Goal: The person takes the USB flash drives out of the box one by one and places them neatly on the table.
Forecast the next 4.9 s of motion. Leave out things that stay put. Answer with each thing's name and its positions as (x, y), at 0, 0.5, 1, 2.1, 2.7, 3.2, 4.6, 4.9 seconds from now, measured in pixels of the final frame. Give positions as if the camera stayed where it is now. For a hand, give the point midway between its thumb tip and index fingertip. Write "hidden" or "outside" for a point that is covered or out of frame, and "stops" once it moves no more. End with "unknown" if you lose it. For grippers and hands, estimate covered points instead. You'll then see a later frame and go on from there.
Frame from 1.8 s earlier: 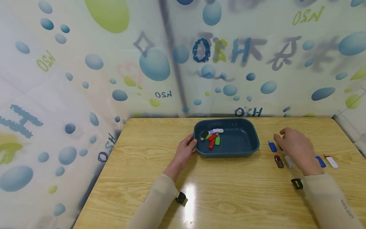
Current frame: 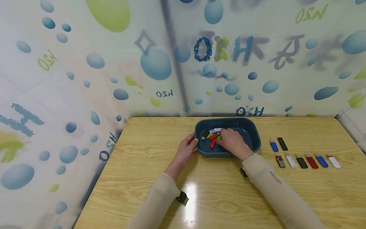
green USB flash drive: (219, 137) (221, 138) hidden (249, 132) (277, 130) (291, 134) (293, 147) (292, 146)
right hand: (217, 140) (220, 142) (219, 141) (244, 134) (271, 131) (285, 135) (290, 146) (290, 145)

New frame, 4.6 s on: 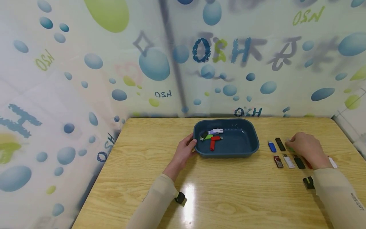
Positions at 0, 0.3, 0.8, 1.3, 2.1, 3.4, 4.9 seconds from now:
red USB flash drive: (217, 138) (217, 138) (217, 138) (217, 138) (215, 138) (222, 139) (274, 129)
right hand: (287, 146) (288, 146) (258, 132) (222, 138) (212, 140) (221, 143) (267, 132)

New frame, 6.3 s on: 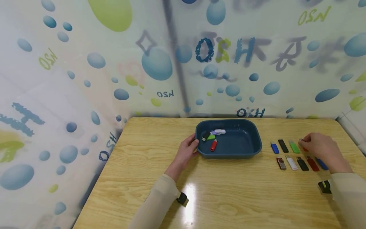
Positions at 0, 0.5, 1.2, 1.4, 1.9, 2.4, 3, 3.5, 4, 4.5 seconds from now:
right hand: (300, 144) (299, 147) (299, 143) (289, 135) (248, 133) (221, 138) (214, 145) (211, 146) stops

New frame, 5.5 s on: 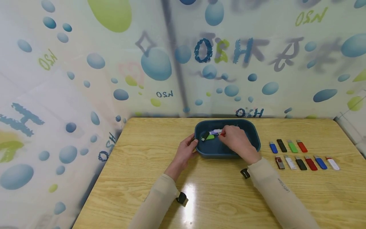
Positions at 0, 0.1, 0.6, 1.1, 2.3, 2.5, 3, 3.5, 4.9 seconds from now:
red USB flash drive: (222, 134) (224, 134) (243, 129) (261, 129) (309, 133) (313, 135) (315, 139) (313, 143) (310, 145)
right hand: (218, 138) (220, 137) (237, 133) (255, 132) (304, 136) (307, 137) (311, 142) (310, 143) (308, 148)

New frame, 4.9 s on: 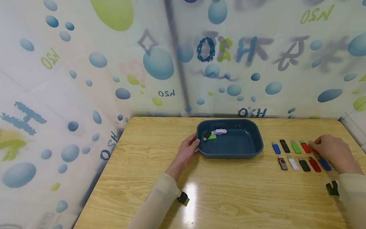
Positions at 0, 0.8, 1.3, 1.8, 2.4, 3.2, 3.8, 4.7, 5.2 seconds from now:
lavender and white USB flash drive: (220, 131) (220, 131) (220, 131) (220, 131) (220, 131) (216, 132) (217, 132) (232, 130) (252, 130)
right hand: (312, 149) (313, 148) (291, 138) (253, 140) (219, 134) (215, 132) (216, 132) (229, 132) (251, 132)

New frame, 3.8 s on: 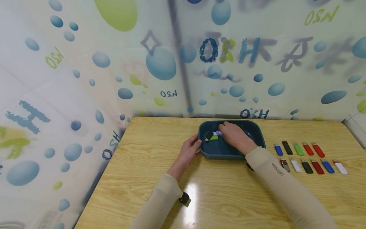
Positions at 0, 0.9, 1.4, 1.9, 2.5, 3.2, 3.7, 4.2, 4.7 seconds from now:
lavender and white USB flash drive: (219, 132) (234, 130) (255, 131) (283, 131) (311, 135) (328, 140) (329, 145) (328, 147) (329, 150)
right hand: (218, 133) (231, 133) (253, 134) (280, 134) (307, 138) (329, 144) (332, 149) (332, 150) (329, 144)

